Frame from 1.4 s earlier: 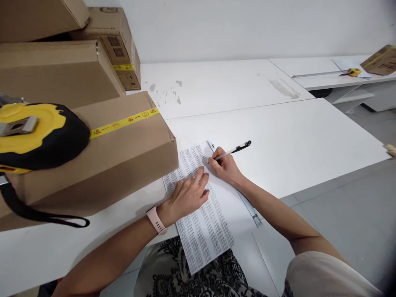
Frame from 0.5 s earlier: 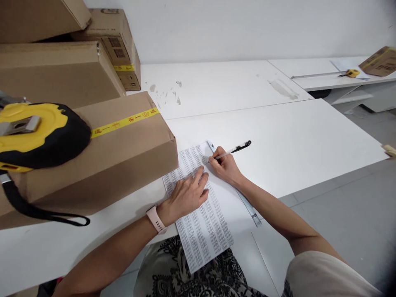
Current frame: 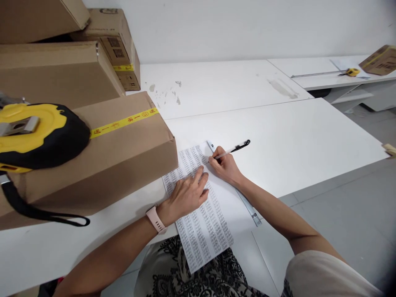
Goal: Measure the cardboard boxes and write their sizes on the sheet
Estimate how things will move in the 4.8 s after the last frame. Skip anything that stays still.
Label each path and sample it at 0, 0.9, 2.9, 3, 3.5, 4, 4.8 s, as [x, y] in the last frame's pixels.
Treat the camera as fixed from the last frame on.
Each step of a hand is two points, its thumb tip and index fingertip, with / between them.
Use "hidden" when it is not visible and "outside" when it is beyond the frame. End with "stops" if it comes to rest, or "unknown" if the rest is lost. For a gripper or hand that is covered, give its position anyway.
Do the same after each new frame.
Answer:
yellow and black tape measure: [38, 136] [38, 136] [45, 130] [54, 125] outside outside outside
cardboard box with yellow tape stripe: [93, 157] [93, 157] [93, 157] [93, 157] [93, 157] [96, 165] [126, 214]
black and clear pen: [230, 151] [230, 150] [230, 158] [231, 158] [227, 159] stops
left hand: [206, 188]/[206, 174] [205, 188]/[206, 174] [70, 174]/outside [90, 155]/outside unknown
right hand: [209, 159]/[215, 161] [210, 159]/[216, 160] [234, 148]/[223, 137] [233, 147]/[223, 140] [242, 141]/[236, 133] [165, 173]/[157, 143] [112, 210]/[131, 192]

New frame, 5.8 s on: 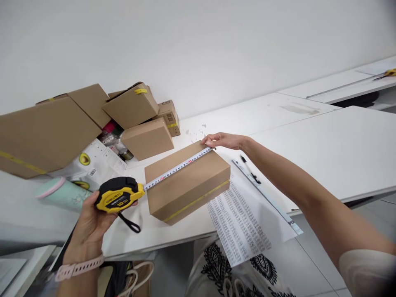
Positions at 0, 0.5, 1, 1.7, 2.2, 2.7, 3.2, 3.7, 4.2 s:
yellow and black tape measure: [119, 195] [124, 188] [124, 182] [122, 191] [122, 190] [123, 191] [123, 190] [123, 189] [169, 295]
left hand: [105, 185]/[118, 181] [113, 180]/[123, 176] [113, 175]/[124, 172] [107, 186]/[125, 180] [107, 187]/[124, 181] [108, 187]/[125, 182] [109, 186]/[124, 181] [109, 185]/[124, 180] outside/[173, 227]
right hand: [208, 143]/[212, 148] [205, 144]/[211, 147] [206, 146]/[212, 147] [202, 148]/[207, 147] [202, 148]/[207, 148] [203, 148]/[207, 147] [205, 148]/[205, 147] [205, 147]/[206, 148] [192, 129]/[201, 132]

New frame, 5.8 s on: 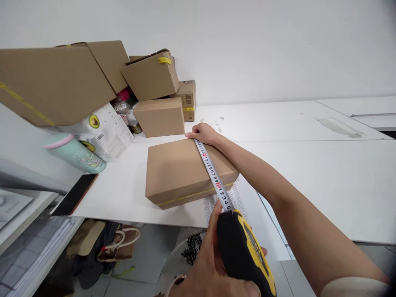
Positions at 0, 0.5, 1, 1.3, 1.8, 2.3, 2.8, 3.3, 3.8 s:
yellow and black tape measure: [245, 254] [137, 256] [138, 211] [138, 180] [215, 216] [223, 208] [220, 206] [227, 204] [227, 205]
cardboard box with yellow tape stripe: [189, 172] [189, 172] [191, 161] [190, 151] [183, 154] stops
left hand: outside/[218, 204] [139, 234]/[137, 208] unknown
right hand: [185, 134]/[197, 136] [238, 153]/[234, 153] [225, 157]/[227, 149] [218, 134]/[225, 138] [212, 122]/[210, 121] [191, 120]/[190, 125] [193, 121]/[193, 124] [195, 118]/[194, 121] [200, 121]/[198, 125]

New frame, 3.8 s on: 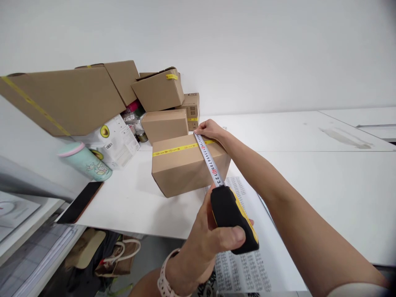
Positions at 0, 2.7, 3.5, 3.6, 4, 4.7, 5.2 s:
yellow and black tape measure: [234, 219] [164, 158] [182, 139] stops
black and clear pen: hidden [263, 180] [275, 166] [266, 171] [258, 174] [264, 182] [259, 176]
paper sheet with columns of numbers: [260, 243] [260, 243] [260, 243] [260, 243] [237, 206] [234, 213] [234, 218]
left hand: [246, 230]/[239, 200] [187, 175]/[159, 133] [197, 144]/[187, 132] [196, 143]/[186, 127] [227, 244]/[236, 213] [242, 206]/[238, 189] [242, 207]/[237, 191]
right hand: [205, 134]/[203, 137] [264, 183]/[270, 179] [266, 160]/[268, 164] [264, 160]/[261, 168] [253, 166]/[252, 166] [242, 172]/[244, 173] [237, 175]/[240, 176]

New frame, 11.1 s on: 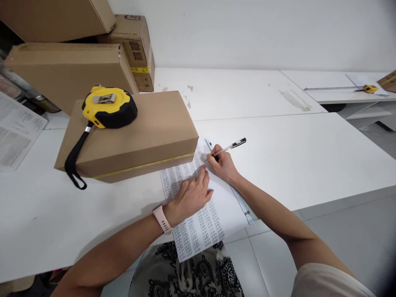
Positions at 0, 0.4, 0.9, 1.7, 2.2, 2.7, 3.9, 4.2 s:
yellow and black tape measure: [110, 107] [110, 107] [110, 107] [110, 107] [110, 107] [110, 107] [161, 217] [161, 224]
black and clear pen: [228, 148] [228, 147] [228, 148] [229, 148] [228, 154] [229, 160] stops
left hand: [210, 189]/[206, 172] [210, 189]/[206, 172] [210, 190]/[206, 173] [210, 189]/[206, 172] [210, 189]/[206, 172] [126, 139]/[107, 115] [102, 225]/[179, 201] [126, 281]/[171, 217]
right hand: [208, 156]/[213, 158] [208, 156]/[214, 158] [209, 156]/[214, 158] [209, 154]/[215, 158] [231, 148]/[217, 140] [229, 144]/[221, 135] [247, 146]/[240, 136] [214, 251]/[209, 236]

